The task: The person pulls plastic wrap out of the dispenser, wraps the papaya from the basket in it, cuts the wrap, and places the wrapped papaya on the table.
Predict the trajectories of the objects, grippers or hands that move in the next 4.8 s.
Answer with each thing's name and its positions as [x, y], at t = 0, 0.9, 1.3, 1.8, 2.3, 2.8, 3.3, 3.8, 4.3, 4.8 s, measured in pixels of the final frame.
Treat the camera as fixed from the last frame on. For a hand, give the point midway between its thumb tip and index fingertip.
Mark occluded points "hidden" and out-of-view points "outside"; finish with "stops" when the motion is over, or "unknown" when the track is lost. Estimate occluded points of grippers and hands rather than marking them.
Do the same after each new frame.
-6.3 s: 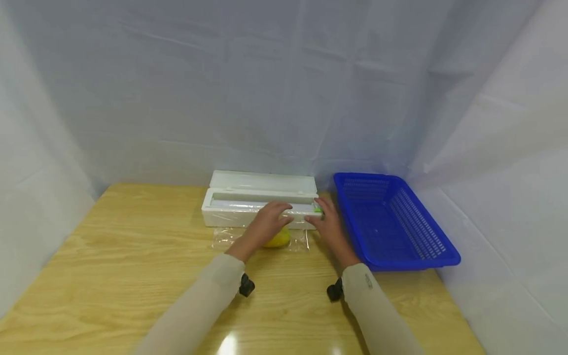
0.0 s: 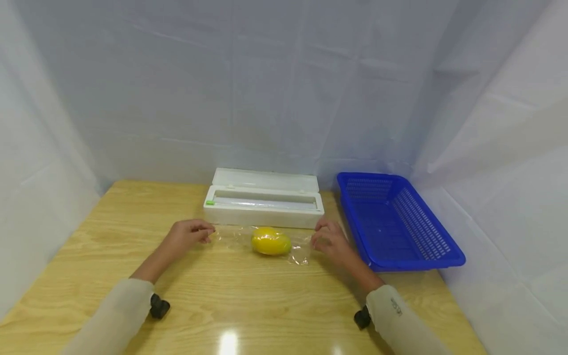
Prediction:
yellow papaya: [272, 242] [272, 241] [272, 241] [272, 240] [271, 244] [271, 241] [271, 254] [269, 262] stops
clear plastic wrap sheet: [264, 240] [264, 240] [265, 241] [264, 239] [264, 243] [268, 241] [271, 254] [270, 268] [264, 270] [265, 266]
left hand: [208, 229] [218, 225] [223, 224] [216, 225] [225, 215] [256, 234] [255, 238] [256, 244] [262, 246] [262, 242]
right hand: [305, 242] [293, 239] [292, 243] [297, 235] [286, 228] [271, 235] [269, 246] [267, 255] [261, 274] [253, 295]

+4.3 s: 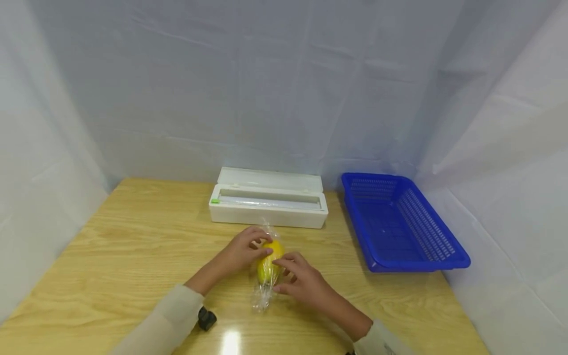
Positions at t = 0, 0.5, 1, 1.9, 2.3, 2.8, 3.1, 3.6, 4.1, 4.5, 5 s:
clear plastic wrap sheet: [267, 268] [269, 264] [270, 258] stops
right hand: [265, 272] [257, 292] [264, 272] [267, 254] [270, 248] [269, 251] [269, 258] [269, 255] [270, 253] [270, 247] [273, 244]

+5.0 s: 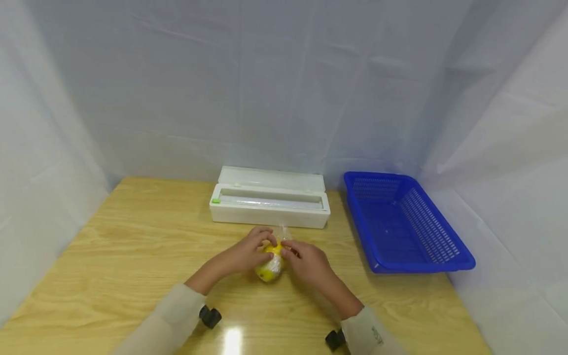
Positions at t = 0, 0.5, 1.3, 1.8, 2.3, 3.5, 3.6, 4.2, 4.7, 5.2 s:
yellow papaya: [271, 262] [275, 257] [279, 254] [279, 254] [280, 252] [281, 259] stops
clear plastic wrap sheet: [273, 259] [277, 258] [283, 272] [280, 272] [279, 261] stops
left hand: [267, 249] [266, 243] [274, 240] [274, 238] [279, 240] [278, 237] [277, 236] [279, 236] stops
right hand: [274, 244] [278, 256] [288, 264] [277, 283] [277, 267] [278, 249] [278, 249] [277, 236] stops

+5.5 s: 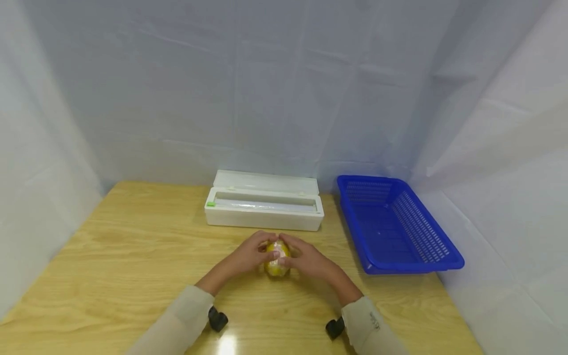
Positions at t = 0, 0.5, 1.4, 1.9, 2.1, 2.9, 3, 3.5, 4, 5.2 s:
left hand: [273, 243] [273, 240] [267, 240] [257, 239] [256, 239] [261, 240] stops

